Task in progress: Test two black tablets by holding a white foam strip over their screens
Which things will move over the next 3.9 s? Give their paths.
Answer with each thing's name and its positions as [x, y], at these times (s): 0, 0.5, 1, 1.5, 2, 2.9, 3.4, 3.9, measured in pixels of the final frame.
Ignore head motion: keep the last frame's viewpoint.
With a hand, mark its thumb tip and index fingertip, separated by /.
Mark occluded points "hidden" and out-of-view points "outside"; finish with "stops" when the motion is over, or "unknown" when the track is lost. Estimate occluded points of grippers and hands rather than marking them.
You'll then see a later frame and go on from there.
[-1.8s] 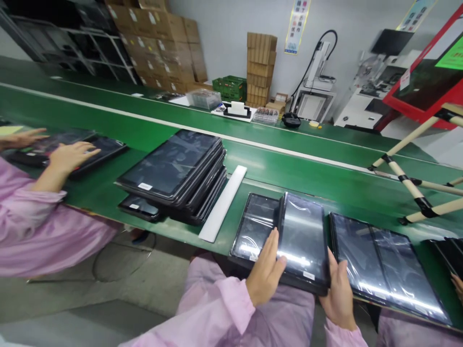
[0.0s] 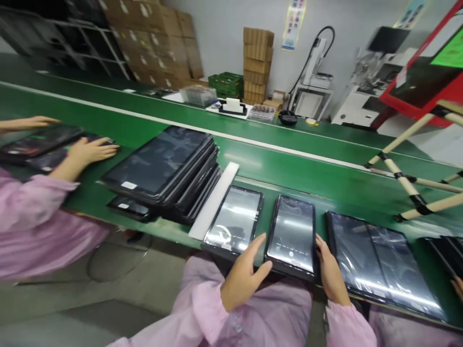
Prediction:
white foam strip: [215, 200] [215, 200] [215, 200] [215, 197] [262, 214] [265, 214] [273, 204] [268, 215]
left hand: [265, 256]/[262, 233] [216, 254]/[210, 232] [212, 243]/[209, 229] [203, 233]/[196, 223] [206, 217]/[203, 206] [219, 200]/[223, 198] [219, 203]/[221, 204] [215, 201]/[219, 199]
right hand: [323, 238]/[312, 231] [316, 215]/[312, 212] [306, 194]/[300, 196] [301, 236]/[301, 224] [329, 227]/[336, 214] [316, 226]/[315, 225] [317, 229]/[320, 230] [326, 228]/[318, 224]

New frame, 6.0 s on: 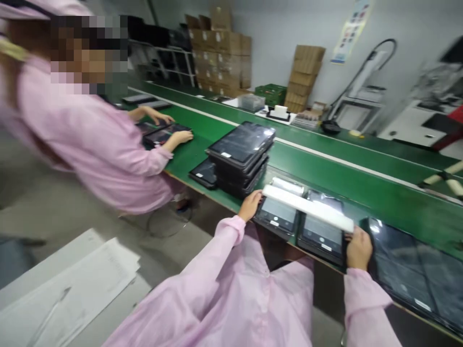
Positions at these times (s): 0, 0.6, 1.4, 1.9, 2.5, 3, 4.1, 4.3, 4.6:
left hand: [262, 192]/[265, 191] [259, 197]/[255, 191] [272, 220]/[256, 195] [261, 198]/[254, 187] [259, 194]/[255, 190] [263, 194]/[258, 189] [282, 231]/[293, 223] [276, 223]/[283, 212] [265, 207]/[263, 195]
right hand: [358, 226]/[354, 227] [358, 229]/[355, 228] [353, 243]/[358, 239] [355, 243]/[356, 239] [347, 246]/[351, 241] [331, 242]/[347, 235] [343, 245]/[345, 240] [339, 244]/[345, 239] [345, 246]/[348, 240]

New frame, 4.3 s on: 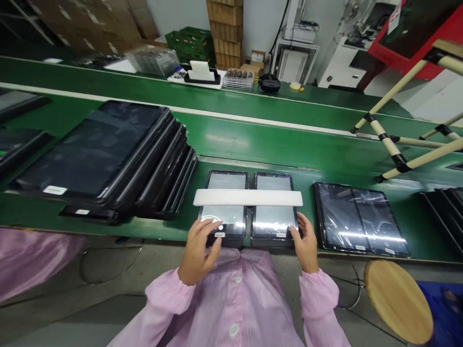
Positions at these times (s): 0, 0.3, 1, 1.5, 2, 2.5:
white foam strip: [248, 198] [248, 198] [248, 195] [257, 192] [309, 208] [302, 208]
left hand: [217, 238]/[221, 223] [199, 222]/[192, 208] [199, 198]/[195, 188] [201, 189]/[199, 176] [208, 232]/[194, 208] [201, 236]/[187, 211]
right hand: [292, 225]/[297, 214] [297, 224]/[300, 214] [304, 199]/[304, 193] [310, 198]/[312, 188] [316, 248]/[325, 243] [252, 258]/[255, 238]

